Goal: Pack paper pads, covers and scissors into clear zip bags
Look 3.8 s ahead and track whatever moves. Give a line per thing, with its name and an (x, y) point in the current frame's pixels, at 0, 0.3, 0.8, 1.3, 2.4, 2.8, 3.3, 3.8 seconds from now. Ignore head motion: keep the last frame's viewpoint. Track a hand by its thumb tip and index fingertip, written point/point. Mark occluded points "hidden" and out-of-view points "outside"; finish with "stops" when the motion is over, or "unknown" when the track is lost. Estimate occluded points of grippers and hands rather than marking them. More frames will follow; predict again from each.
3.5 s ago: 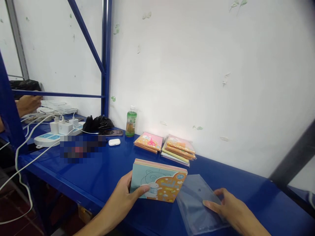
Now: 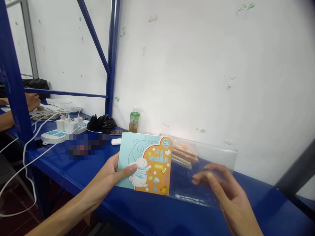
light blue paper pad: (144, 163) (145, 161) (144, 183) (151, 161) (136, 169) (139, 171) (148, 179) (147, 179)
orange rabbit cover: (154, 170) (155, 169) (147, 180) (144, 173) (132, 178) (135, 181) (145, 188) (143, 187)
clear zip bag: (202, 172) (186, 170) (159, 181) (147, 177) (136, 168) (139, 170) (148, 177) (147, 178)
pink scissors: hidden hidden hidden hidden (167, 198) (175, 187) (181, 170) (152, 182)
left hand: (142, 161)/(142, 151) (142, 162)/(140, 151) (124, 173)/(131, 164) (138, 166)/(140, 153) (134, 153)/(131, 152) (138, 158)/(136, 153) (145, 170)/(143, 164) (147, 174)/(143, 167)
right hand: (208, 174)/(205, 169) (190, 174)/(188, 169) (172, 185)/(165, 176) (158, 172)/(153, 165) (165, 198)/(164, 196) (169, 182)/(169, 181) (191, 168)/(188, 169) (159, 174)/(159, 179)

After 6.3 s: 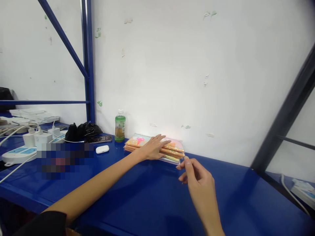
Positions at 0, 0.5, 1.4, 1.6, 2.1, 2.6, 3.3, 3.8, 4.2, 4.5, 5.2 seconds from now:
pink paper pad: (171, 145) (170, 146) (166, 197) (163, 198) (136, 187) (131, 182) (132, 188) (121, 176) stops
orange rabbit cover: (172, 147) (171, 149) (172, 202) (171, 202) (145, 190) (142, 186) (158, 189) (162, 195) stops
clear zip bag: (171, 145) (170, 146) (165, 198) (162, 200) (191, 198) (185, 190) (199, 192) (192, 184) (207, 188) (226, 199) (226, 199)
orange scissors: hidden hidden (172, 185) (169, 185) (148, 181) (146, 176) (166, 177) (157, 187) stops
pink paper pad with cow outline: hidden hidden (168, 148) (168, 148) (168, 148) (168, 148) (168, 148) (168, 148) (168, 148) (169, 148) (169, 172)
orange rabbit cover: hidden hidden (169, 150) (169, 150) (169, 150) (169, 150) (169, 150) (169, 150) (169, 150) (171, 151) (173, 178)
clear zip bag: hidden hidden (168, 148) (168, 148) (168, 148) (168, 148) (168, 148) (168, 148) (168, 148) (169, 148) (170, 173)
green scissors: hidden hidden (166, 147) (166, 147) (166, 147) (166, 147) (166, 147) (166, 147) (166, 147) (168, 147) (170, 172)
left hand: (166, 153)/(170, 144) (164, 156)/(170, 149) (154, 186)/(151, 188) (150, 191)/(146, 190) (129, 184)/(125, 182) (124, 178)/(123, 177) (126, 180)/(126, 177) (114, 165)/(111, 160) (150, 163)/(155, 158) (172, 160)/(173, 152) (161, 168)/(159, 161)
right hand: (185, 158)/(180, 170) (190, 163)/(186, 177) (184, 170)/(180, 174) (176, 174)/(177, 164) (200, 180)/(199, 172) (168, 189)/(174, 204) (165, 172)/(171, 160) (178, 171)/(179, 167) (199, 178)/(197, 175) (192, 166)/(186, 176) (180, 176)/(185, 172)

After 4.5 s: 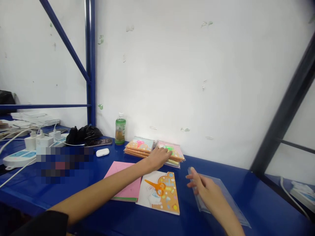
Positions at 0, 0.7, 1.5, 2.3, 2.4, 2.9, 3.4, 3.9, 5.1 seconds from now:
pink paper pad with cow outline: (170, 151) (169, 175) (158, 173) (141, 192) (139, 195) (128, 207) stops
orange rabbit cover: (172, 153) (173, 180) (167, 175) (186, 182) (182, 188) stops
clear zip bag: (170, 151) (171, 176) (206, 179) (219, 190) stops
green scissors: (169, 149) (171, 174) (164, 170) (187, 175) (184, 185) stops
left hand: (172, 163)/(174, 155) (161, 170)/(160, 164) (148, 171)/(141, 170) unknown
right hand: (192, 168)/(187, 179) (180, 179)/(185, 174) (227, 176)/(224, 176) (192, 169)/(197, 162) (193, 169)/(198, 163) (193, 169)/(191, 168) (197, 164)/(200, 172) (196, 167)/(199, 173) (193, 166)/(197, 172)

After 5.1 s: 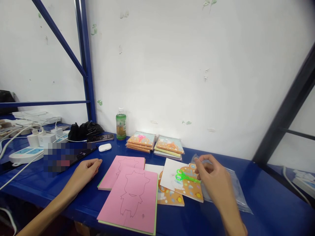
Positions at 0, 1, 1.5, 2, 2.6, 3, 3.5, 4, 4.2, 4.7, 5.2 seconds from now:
pink paper pad with cow outline: (131, 198) (131, 198) (131, 198) (131, 198) (136, 196) (149, 184) (156, 194) (148, 189) (145, 185) stops
orange rabbit cover: (183, 180) (183, 180) (183, 180) (183, 180) (183, 180) (183, 180) (183, 180) (186, 180) (183, 171) (201, 174) (157, 191)
green scissors: (186, 177) (186, 177) (186, 177) (186, 177) (186, 177) (186, 177) (186, 177) (184, 176) (178, 169) hidden hidden
left hand: (106, 159)/(95, 171) (104, 159)/(94, 171) (104, 157)/(92, 169) (118, 186)/(104, 203) (125, 196)/(117, 203) (126, 190)/(125, 199) (143, 196)/(143, 177) (139, 185)/(137, 170) (136, 179)/(135, 166) (134, 177)/(136, 166) (131, 185)/(131, 172)
right hand: (195, 159)/(198, 164) (193, 158)/(197, 164) (192, 161)/(194, 165) (161, 200)/(174, 222) (155, 202)/(160, 221) (163, 178)/(161, 178) (172, 198)/(167, 186) (193, 177)/(203, 196) (192, 166)/(199, 182) (213, 169)/(215, 183) (162, 193)/(163, 195)

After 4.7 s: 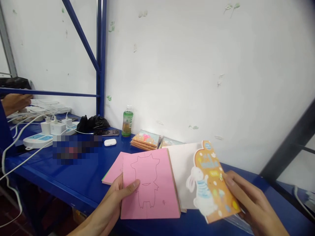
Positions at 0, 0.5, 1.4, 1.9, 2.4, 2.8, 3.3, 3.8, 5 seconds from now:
pink paper pad with cow outline: (149, 184) (150, 186) (155, 194) (154, 196) (154, 194) (148, 189) (140, 185) (139, 181) (133, 168)
orange rabbit cover: (209, 182) (161, 192) (165, 201) (163, 202) (164, 200) (159, 194) (150, 191) (148, 187) (145, 172)
clear zip bag: (233, 197) (233, 197) (233, 197) (219, 191) (233, 186) (213, 178) (209, 177) (203, 175) (187, 170)
left hand: (140, 176)/(141, 165) (139, 183)/(137, 170) (154, 200)/(150, 185) (155, 196)/(154, 183) (155, 193)/(155, 182) (149, 184)/(150, 174) (141, 173)/(143, 160) (142, 172)/(142, 161) (134, 165)/(135, 156)
right hand: (224, 178)/(224, 193) (168, 195)/(168, 197) (172, 214)/(167, 206) (235, 191)/(245, 208) (254, 184)/(254, 192) (227, 178)/(221, 175) unknown

